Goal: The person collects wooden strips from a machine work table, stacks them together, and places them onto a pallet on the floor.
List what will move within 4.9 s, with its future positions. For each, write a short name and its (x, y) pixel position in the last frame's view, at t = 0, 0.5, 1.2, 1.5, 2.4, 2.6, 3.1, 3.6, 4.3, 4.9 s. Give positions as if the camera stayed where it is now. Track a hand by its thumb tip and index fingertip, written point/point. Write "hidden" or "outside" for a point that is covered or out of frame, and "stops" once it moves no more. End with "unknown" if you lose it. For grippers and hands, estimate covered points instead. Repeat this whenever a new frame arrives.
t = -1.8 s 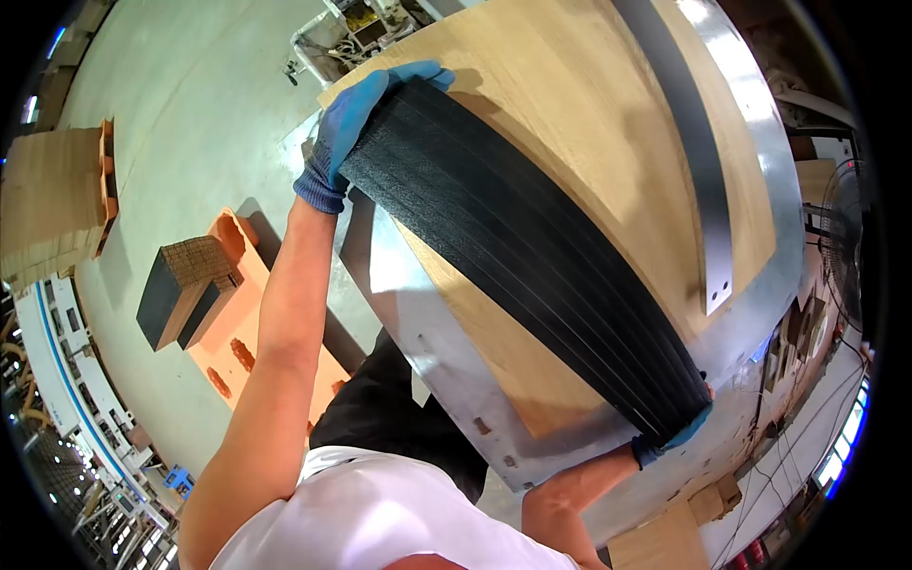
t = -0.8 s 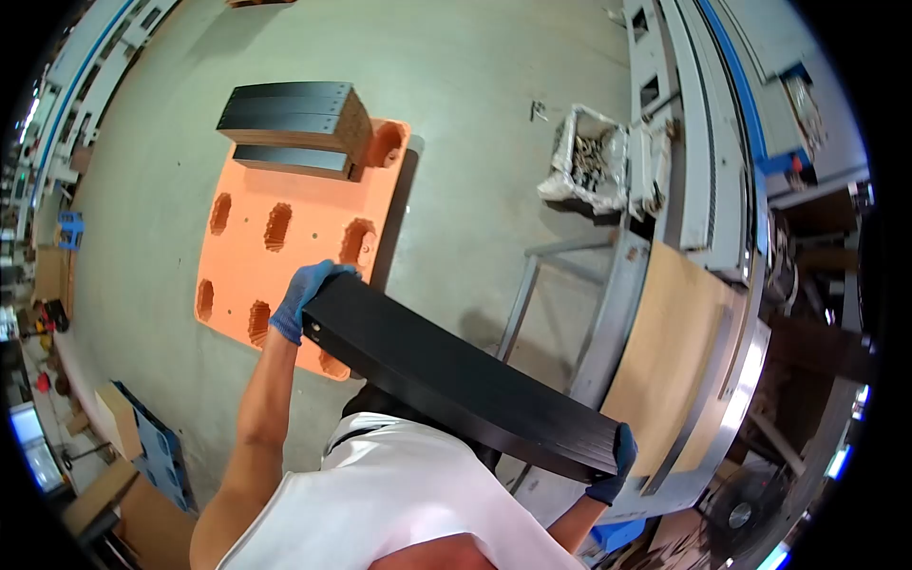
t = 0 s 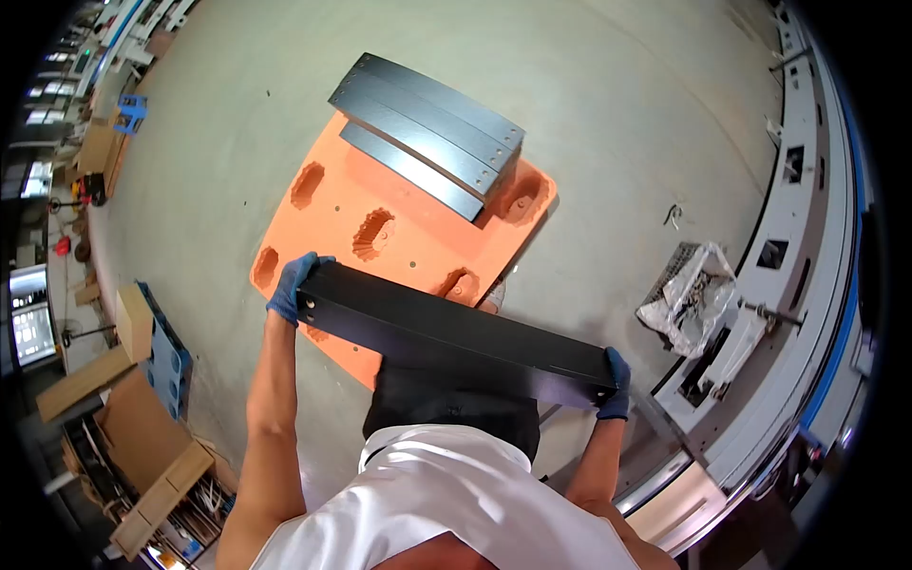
stack of black wooden strips: (453, 339) (380, 210) (375, 158) (381, 157) (380, 160) (399, 159) stops
left hand: (313, 254)/(330, 259) (297, 142)/(305, 151) (333, 113)/(336, 120) (322, 124)/(330, 132) (322, 140)/(332, 145) (318, 161)/(325, 167) (319, 227)/(327, 234) (353, 327)/(356, 331) (381, 436)/(380, 439) (470, 420)/(468, 424)
right hand: (612, 350)/(602, 354) (523, 248)/(517, 250) (485, 213)/(478, 214) (471, 218)/(467, 218) (479, 211)/(470, 211) (481, 232)/(466, 231) (531, 257)/(519, 262) (604, 377)/(600, 379) (539, 472)/(539, 474) (591, 537)/(589, 529)

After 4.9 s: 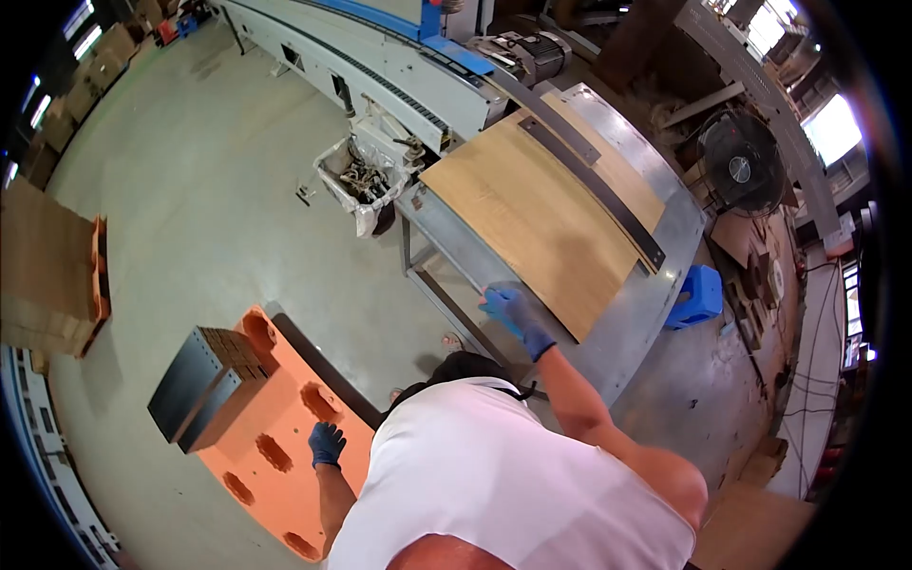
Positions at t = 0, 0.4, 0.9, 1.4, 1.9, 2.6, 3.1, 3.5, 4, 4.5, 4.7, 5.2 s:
black wooden strip: hidden hidden hidden (514, 79) (535, 99) (590, 166) (577, 155) (576, 156) (587, 162) (587, 156) (586, 149) (580, 152)
left hand: (321, 420)/(326, 423) (366, 388)/(370, 391) (383, 399)/(384, 400) (379, 384)/(384, 388) (386, 400)/(392, 402) (387, 375)/(393, 384) (389, 387)/(398, 395) (396, 393)/(401, 402) (392, 394)/(399, 402) (391, 388)/(394, 391) stops
right hand: (485, 293)/(482, 295) (574, 224)/(569, 225) (556, 213)/(555, 213) (547, 221)/(547, 220) (558, 128)/(572, 112) (641, 228)/(643, 210) (599, 195)/(605, 172) (598, 197)/(606, 170) (601, 198)/(607, 169) (591, 185)/(602, 158) (581, 160)/(591, 139) (551, 118)/(561, 105)

